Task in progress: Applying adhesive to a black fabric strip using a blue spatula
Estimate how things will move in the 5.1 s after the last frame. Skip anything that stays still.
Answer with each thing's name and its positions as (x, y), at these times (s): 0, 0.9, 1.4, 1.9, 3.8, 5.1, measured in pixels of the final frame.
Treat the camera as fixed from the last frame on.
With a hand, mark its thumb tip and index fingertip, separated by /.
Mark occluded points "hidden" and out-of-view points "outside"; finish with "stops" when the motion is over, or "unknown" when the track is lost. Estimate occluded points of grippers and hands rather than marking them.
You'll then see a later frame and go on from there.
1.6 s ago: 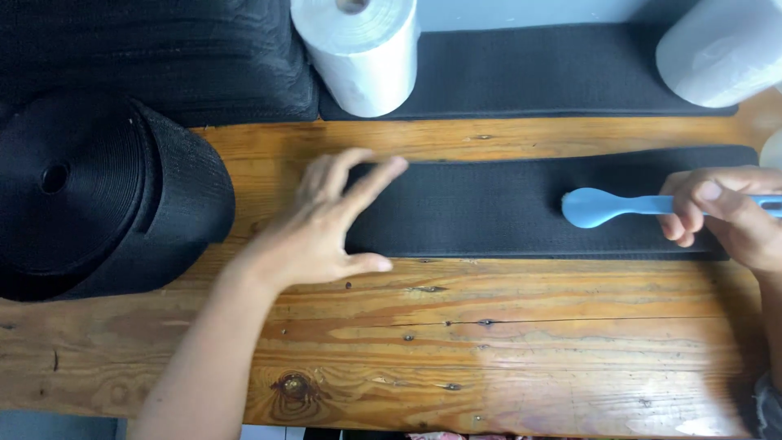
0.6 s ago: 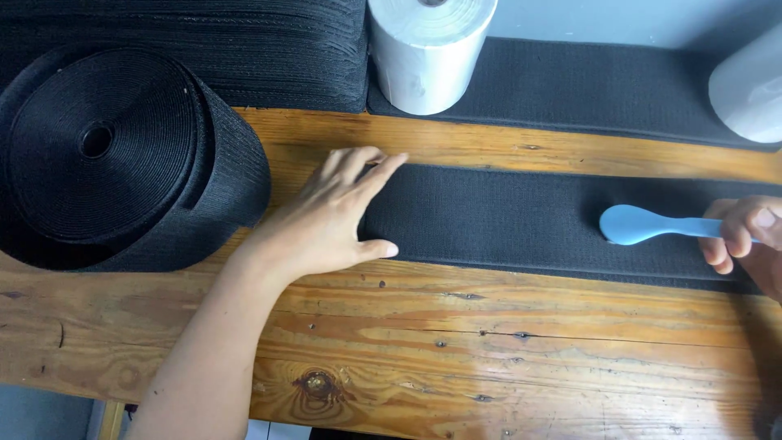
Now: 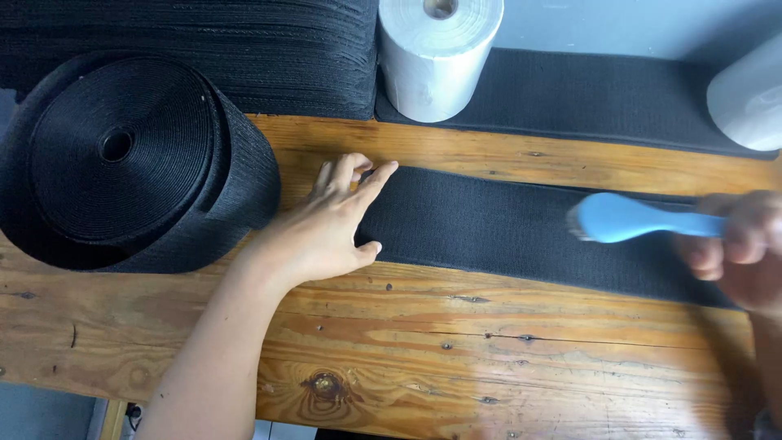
black fabric strip: (565, 235) (560, 237) (574, 231) (573, 231) (540, 190) (546, 240)
light blue spatula-like brush: (684, 222) (626, 189) hidden hidden hidden (755, 229)
left hand: (376, 249)/(393, 166) (390, 271)/(393, 167) (392, 276)/(391, 170) (392, 235)/(389, 164) (356, 168)/(347, 164) (345, 201)/(350, 167)
right hand: outside/(736, 262) (675, 175)/(658, 213) unknown

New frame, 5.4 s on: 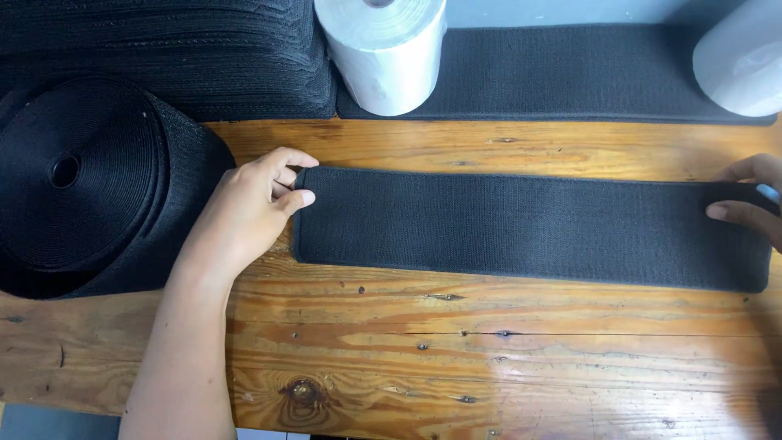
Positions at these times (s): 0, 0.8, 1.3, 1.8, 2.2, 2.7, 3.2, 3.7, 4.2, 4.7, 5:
black fabric strip: (532, 226) (516, 225) (524, 213) (524, 216) (518, 220) (499, 228) (496, 229) (494, 229) (501, 231) (513, 224) (513, 225)
light blue spatula-like brush: (767, 192) outside outside outside outside (769, 175) (729, 182) (724, 189) outside outside outside
left hand: (306, 198)/(316, 169) (287, 198)/(304, 156) (287, 192)/(299, 159) (293, 199)/(306, 164) (289, 201)/(304, 165) (467, 250)/(472, 164) (567, 281)/(587, 205) (562, 281)/(584, 201) (557, 284)/(581, 210) (567, 284)/(585, 206) (567, 283)/(585, 206)
right hand: (712, 209)/(720, 186) (735, 197)/(730, 183) (753, 177)/(744, 173) (747, 173)/(754, 171) (725, 183)/(734, 181) (710, 185)/(721, 184) (690, 193)/(697, 195) (681, 208)/(686, 198) (730, 178)/(721, 173) outside outside

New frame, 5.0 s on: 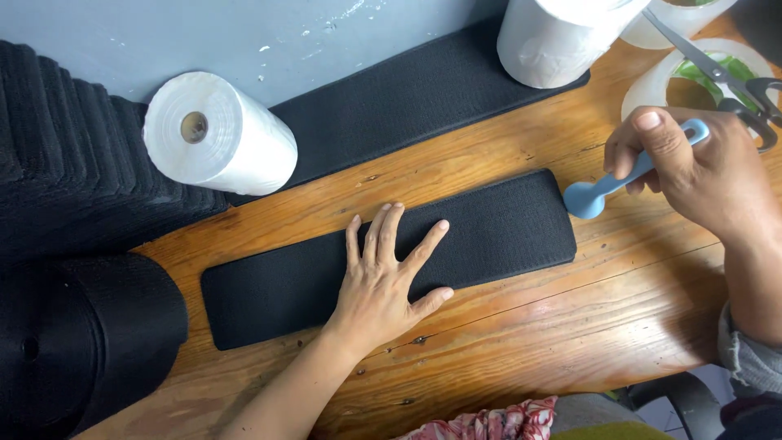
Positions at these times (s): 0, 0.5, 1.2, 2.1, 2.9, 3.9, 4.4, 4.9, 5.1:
light blue spatula-like brush: (632, 170) (579, 152) (574, 168) (575, 137) (586, 168) (582, 155) (589, 151) (603, 177) (588, 161)
right hand: (645, 103)/(624, 177) (607, 114)/(588, 150) (595, 135)/(586, 165) (612, 86)/(594, 129) (605, 101)/(595, 155) (610, 91)/(594, 143) (609, 90)/(606, 132) (596, 118)/(613, 163) (606, 95)/(598, 146)

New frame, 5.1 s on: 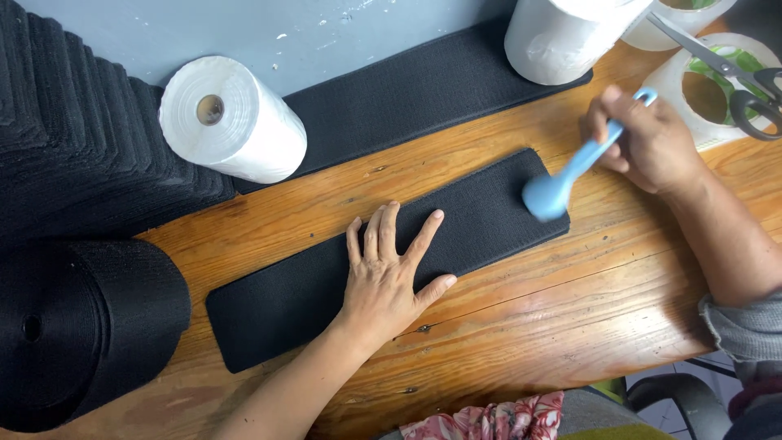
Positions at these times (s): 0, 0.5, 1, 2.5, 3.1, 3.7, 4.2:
light blue spatula-like brush: (589, 154) (577, 193) (576, 172) (536, 140) (533, 144) (530, 152) (530, 154)
right hand: (607, 90)/(599, 139) (566, 138)/(583, 186) (573, 110)/(583, 159) (568, 94)/(547, 134) (563, 102)/(543, 138) (560, 108)/(530, 148) (563, 110)/(535, 152)

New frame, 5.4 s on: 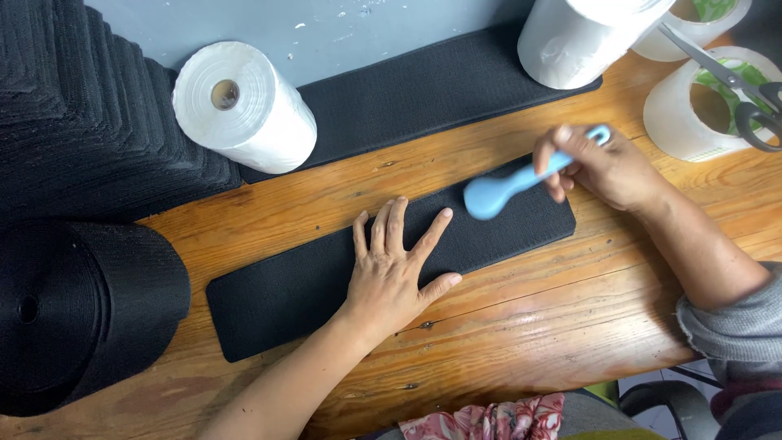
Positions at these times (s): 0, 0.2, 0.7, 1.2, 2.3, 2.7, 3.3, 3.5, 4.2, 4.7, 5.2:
light blue spatula-like brush: (535, 172) (545, 209) (560, 201) (574, 147) (604, 119) (561, 172) (537, 167) (538, 178) (542, 191) (531, 179) (545, 208)
right hand: (556, 133)/(540, 175) (543, 167)/(550, 212) (552, 149)/(565, 204) (607, 85)/(581, 141) (644, 59)/(614, 115) (580, 114)/(563, 171) (566, 121)/(543, 161) (560, 132)/(546, 176) (559, 145)/(551, 196) (553, 150)/(539, 183) (540, 168)/(556, 213)

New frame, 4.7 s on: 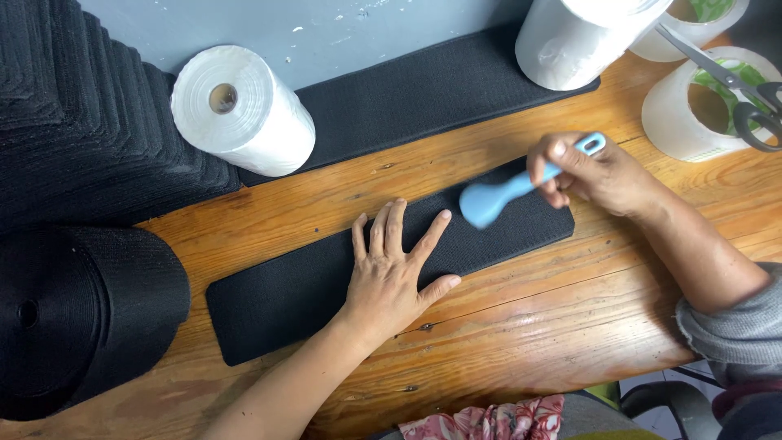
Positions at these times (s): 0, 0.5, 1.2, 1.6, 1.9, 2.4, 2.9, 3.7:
light blue spatula-like brush: (529, 180) (543, 208) (553, 178) (567, 184) (616, 127) (609, 117) (601, 138) (583, 169)
right hand: (551, 150)/(536, 184) (537, 168)/(554, 213) (562, 131)/(559, 178) (567, 129)/(576, 181) (638, 68)/(630, 119) (645, 58)/(617, 114) (624, 77)/(605, 134) (588, 114)/(591, 166)

